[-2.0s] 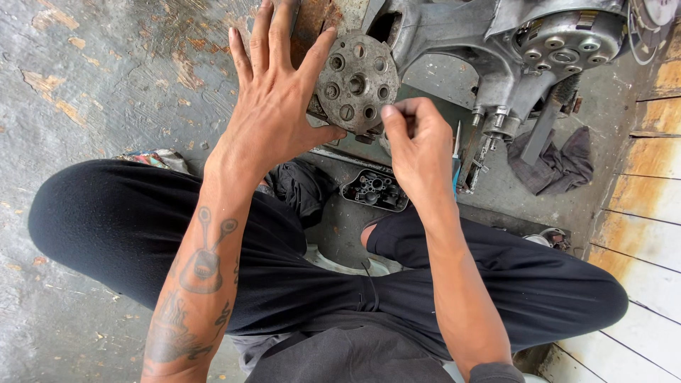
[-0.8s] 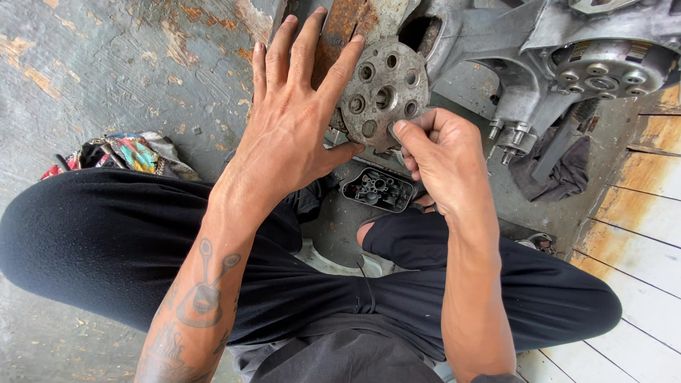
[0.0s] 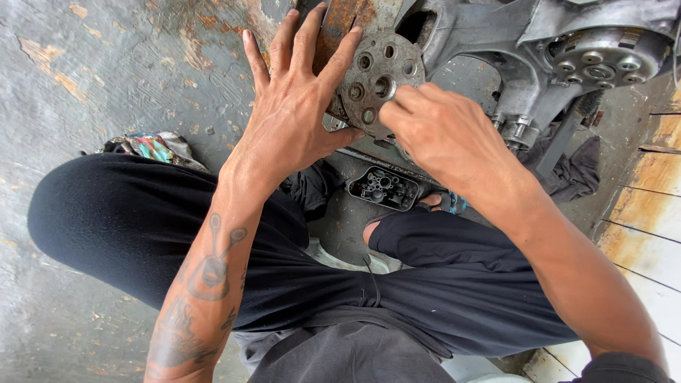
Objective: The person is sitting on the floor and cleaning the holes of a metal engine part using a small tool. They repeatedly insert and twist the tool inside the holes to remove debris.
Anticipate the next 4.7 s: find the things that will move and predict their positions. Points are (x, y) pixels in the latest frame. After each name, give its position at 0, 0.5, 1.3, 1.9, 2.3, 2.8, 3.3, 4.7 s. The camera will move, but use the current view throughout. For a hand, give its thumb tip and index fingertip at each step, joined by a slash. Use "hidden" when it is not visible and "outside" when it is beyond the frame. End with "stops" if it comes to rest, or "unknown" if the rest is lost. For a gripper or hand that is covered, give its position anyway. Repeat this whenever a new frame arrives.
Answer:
left hand: (354, 138)/(356, 32) (374, 142)/(397, 36) (362, 142)/(409, 31) (346, 135)/(357, 46) (349, 144)/(358, 34) (355, 139)/(356, 39) (356, 136)/(357, 40) (348, 142)/(350, 34)
right hand: (404, 125)/(405, 127) (423, 129)/(420, 125) (418, 126)/(415, 129) (417, 114)/(414, 121) (403, 115)/(400, 120) (387, 116)/(393, 136) (379, 122)/(388, 131) (387, 117)/(387, 130)

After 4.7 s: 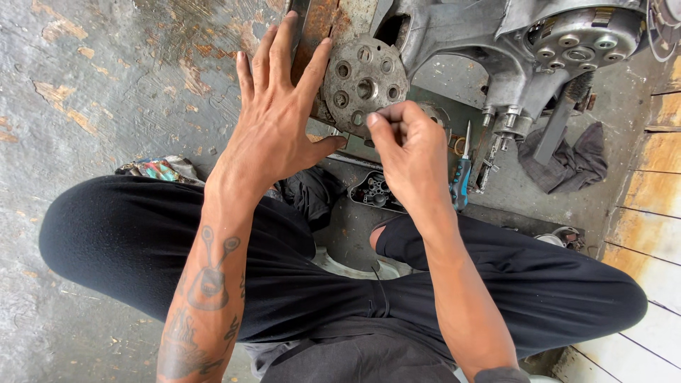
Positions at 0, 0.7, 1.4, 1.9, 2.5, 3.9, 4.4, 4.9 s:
left hand: (338, 146)/(327, 44) (331, 138)/(325, 49) (343, 139)/(324, 50) (344, 138)/(358, 46) (352, 136)/(360, 64) (321, 137)/(328, 61) (321, 136)/(329, 60) (332, 140)/(327, 64)
right hand: (371, 118)/(373, 130) (359, 117)/(366, 128) (388, 103)/(390, 110) (408, 111)/(406, 112) (409, 94)/(402, 95) (347, 121)/(353, 132) (357, 109)/(359, 127) (402, 112)/(401, 113)

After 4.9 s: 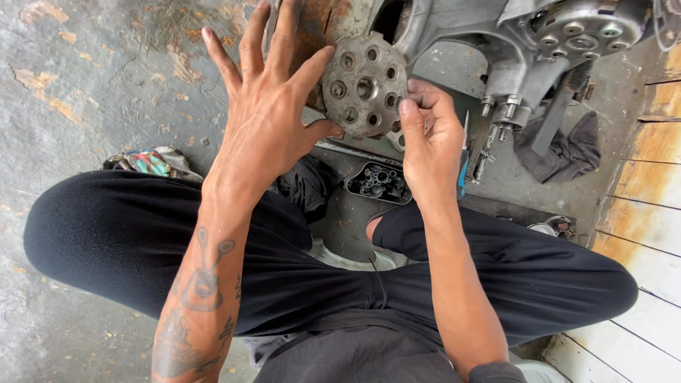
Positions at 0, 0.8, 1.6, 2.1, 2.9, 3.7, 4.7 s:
left hand: (333, 132)/(329, 53) (323, 124)/(328, 43) (330, 117)/(328, 46) (331, 116)/(329, 47) (330, 118)/(329, 41) (342, 135)/(344, 35) (330, 133)/(330, 61)
right hand: (406, 103)/(404, 104) (380, 114)/(381, 116) (353, 97)/(359, 114) (344, 105)/(351, 114) (379, 83)/(384, 81) (406, 115)/(401, 109) (414, 108)/(411, 106)

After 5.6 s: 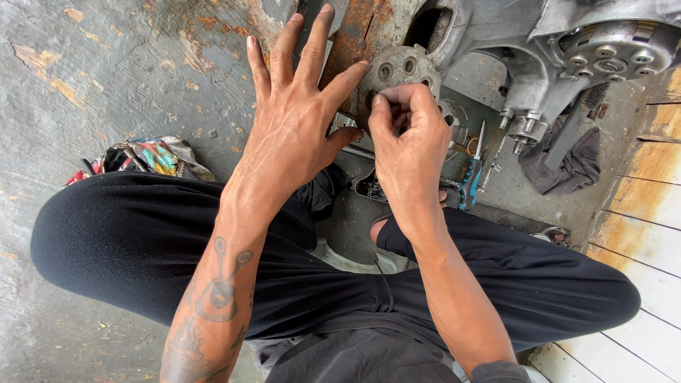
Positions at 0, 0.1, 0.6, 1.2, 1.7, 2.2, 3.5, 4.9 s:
round metal clutch plate with holes: (400, 90) (399, 90) (398, 96) (403, 99) (402, 102) (397, 99) (401, 100) (392, 107)
left hand: (345, 132)/(363, 67) (348, 131)/(364, 67) (358, 139)/(366, 67) (362, 134)/(366, 70) (356, 110)/(375, 67) (364, 145)/(361, 75) (359, 153)/(359, 73) (346, 133)/(369, 63)
right hand: (380, 99)/(380, 104) (377, 99)/(377, 103) (385, 98)/(390, 109) (447, 108)/(441, 96) (434, 127)/(431, 122) (390, 79)/(389, 85) (448, 100)/(451, 76) (391, 74)/(388, 81)

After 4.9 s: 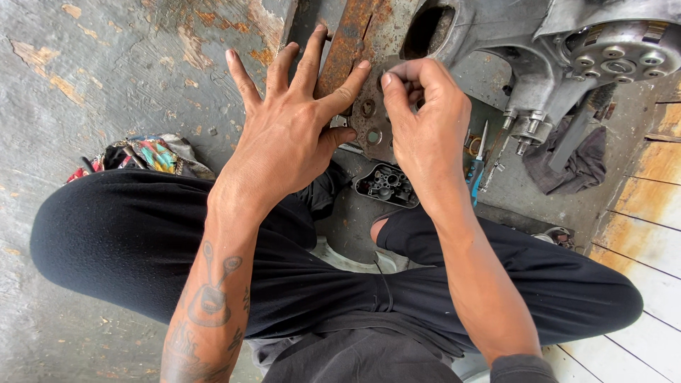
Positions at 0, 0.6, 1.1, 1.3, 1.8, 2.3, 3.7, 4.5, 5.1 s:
small thin metal scraping tool: hidden hidden hidden hidden (374, 112) (377, 114) (377, 103) (380, 124) (382, 137)
right hand: (390, 76)/(388, 83) (422, 62)/(414, 74) (400, 115)/(399, 116) (384, 119)/(383, 117) (380, 119)/(380, 123) (384, 120)/(386, 123) (387, 108)/(382, 109) (407, 113)/(405, 115) (391, 141)/(391, 143)

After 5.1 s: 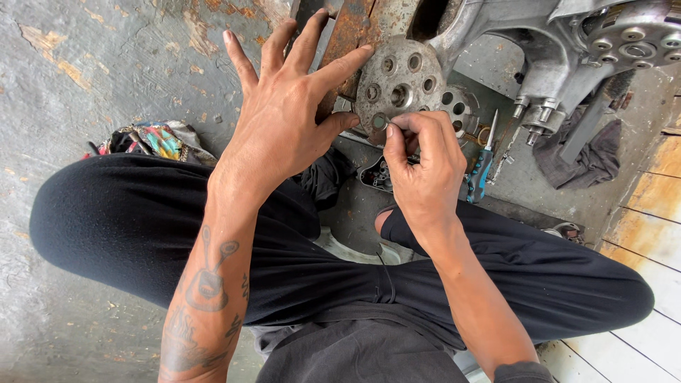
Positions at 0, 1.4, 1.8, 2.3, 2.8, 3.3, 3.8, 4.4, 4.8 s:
small thin metal scraping tool: (387, 121) hidden (390, 109) (385, 114) (379, 119) (395, 107) (411, 96) hidden hidden
left hand: (350, 123)/(368, 48) (354, 119)/(370, 45) (353, 118)/(369, 45) (356, 121)/(370, 46) (353, 120)/(369, 47) (352, 120)/(367, 49) (354, 119)/(366, 51) (358, 126)/(370, 53) (368, 139)/(349, 80)
right hand: (397, 126)/(397, 127) (415, 125)/(420, 114) (394, 104)/(405, 104) (391, 114)/(402, 107) (382, 120)/(388, 122) (382, 126)/(393, 125) (386, 117)/(392, 121) (456, 117)/(445, 97) (443, 104)/(456, 76)

